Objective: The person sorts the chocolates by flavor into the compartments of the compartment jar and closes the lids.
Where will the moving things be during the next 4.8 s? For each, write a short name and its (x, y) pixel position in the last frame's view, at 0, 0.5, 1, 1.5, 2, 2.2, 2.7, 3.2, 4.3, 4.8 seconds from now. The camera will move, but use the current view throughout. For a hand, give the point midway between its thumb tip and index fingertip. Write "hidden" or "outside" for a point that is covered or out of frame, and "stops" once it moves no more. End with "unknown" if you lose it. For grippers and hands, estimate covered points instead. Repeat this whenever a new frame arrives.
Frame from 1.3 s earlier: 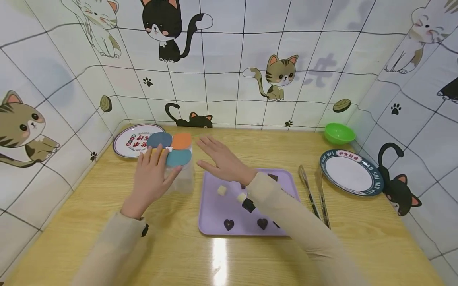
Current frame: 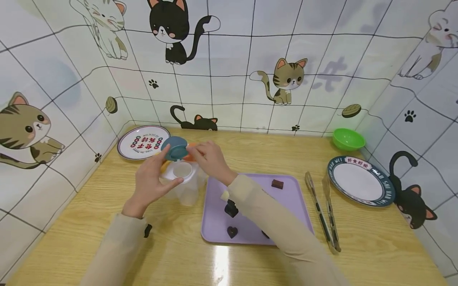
metal tongs: (326, 213) (326, 213) (326, 213) (326, 213) (327, 206) (326, 203) (317, 192) (308, 208) (293, 197) (225, 179)
dark heart-shaped chocolate: (278, 208) (278, 208) (278, 208) (278, 208) (278, 208) (278, 208) (278, 208) (278, 208) (264, 188) (197, 164)
right hand: (190, 153) (193, 153) (265, 183) (322, 204) (328, 214) (332, 208) (330, 210) (320, 229) (303, 218) (239, 193)

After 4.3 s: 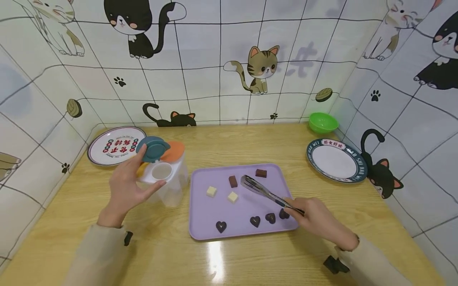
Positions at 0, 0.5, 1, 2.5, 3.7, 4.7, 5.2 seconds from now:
metal tongs: (272, 195) (200, 181) (189, 177) (239, 227) (214, 196) (179, 175) (232, 215)
dark heart-shaped chocolate: (247, 181) (175, 164) (172, 195) (172, 195) (172, 195) hidden hidden
dark heart-shaped chocolate: (221, 226) (221, 226) (221, 226) (221, 226) (206, 179) hidden hidden
right hand: (287, 206) (222, 189) (211, 185) (265, 232) (254, 195) (212, 174) (281, 202)

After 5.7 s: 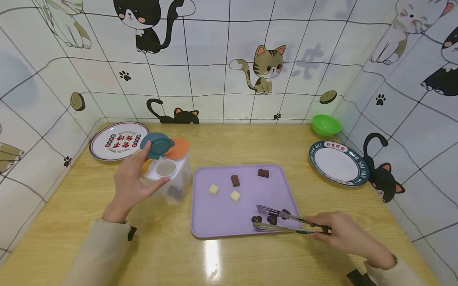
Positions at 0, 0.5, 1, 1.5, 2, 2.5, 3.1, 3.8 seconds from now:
metal tongs: (293, 223) (288, 224) (288, 220) (270, 195) (212, 167) (210, 167) (300, 198) (320, 224)
dark heart-shaped chocolate: (256, 220) (257, 217) (256, 212) (239, 184) (180, 159) hidden hidden hidden
right hand: (310, 229) (305, 231) (305, 227) (287, 202) (231, 175) (229, 174) (314, 204) (338, 233)

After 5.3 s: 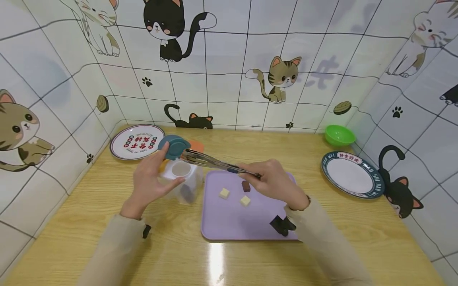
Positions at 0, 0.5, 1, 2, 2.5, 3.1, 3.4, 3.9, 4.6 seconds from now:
metal tongs: (220, 164) (217, 162) (281, 186) (328, 230) (321, 208) (257, 169) (222, 163) (230, 160) (336, 181)
dark heart-shaped chocolate: (284, 229) (284, 229) (284, 229) (286, 225) (280, 196) (216, 161) (183, 156) hidden hidden
right hand: (241, 173) (237, 171) (295, 194) (339, 241) (330, 219) (268, 176) (239, 169) (246, 168) (341, 195)

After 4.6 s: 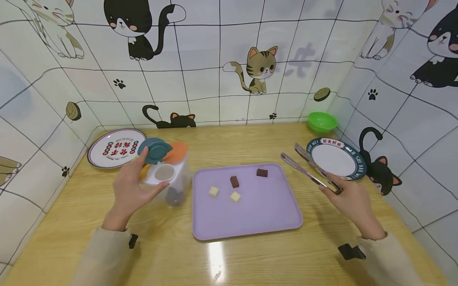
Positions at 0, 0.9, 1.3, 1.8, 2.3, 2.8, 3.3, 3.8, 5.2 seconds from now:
clear compartment jar with colored lids: (166, 173) (166, 174) (165, 174) (164, 174) (161, 174) (161, 174) (161, 174) (162, 173) (157, 186)
metal tongs: (315, 172) (316, 197) (318, 201) stops
left hand: (159, 167) (159, 167) (159, 167) (160, 167) (157, 166) (159, 167) (160, 168) (160, 166) (153, 182)
right hand: (326, 183) (321, 206) (317, 187) (231, 162) (165, 158) (165, 161) (164, 172) stops

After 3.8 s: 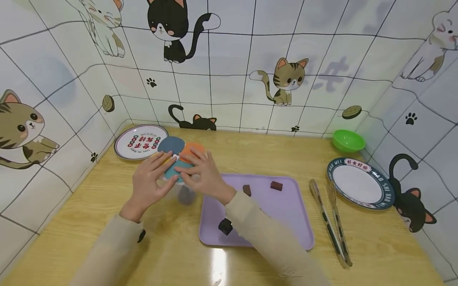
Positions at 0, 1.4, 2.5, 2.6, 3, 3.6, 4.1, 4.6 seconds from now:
clear compartment jar with colored lids: (180, 172) (175, 183) stops
metal tongs: (332, 222) (332, 222) (332, 222) (332, 222) (332, 222) (332, 222) (333, 222) (324, 211)
left hand: (179, 165) (172, 179) (167, 170) stops
right hand: (182, 169) (184, 169) (210, 165) (233, 175) (316, 198) (351, 241) (335, 222) (330, 214)

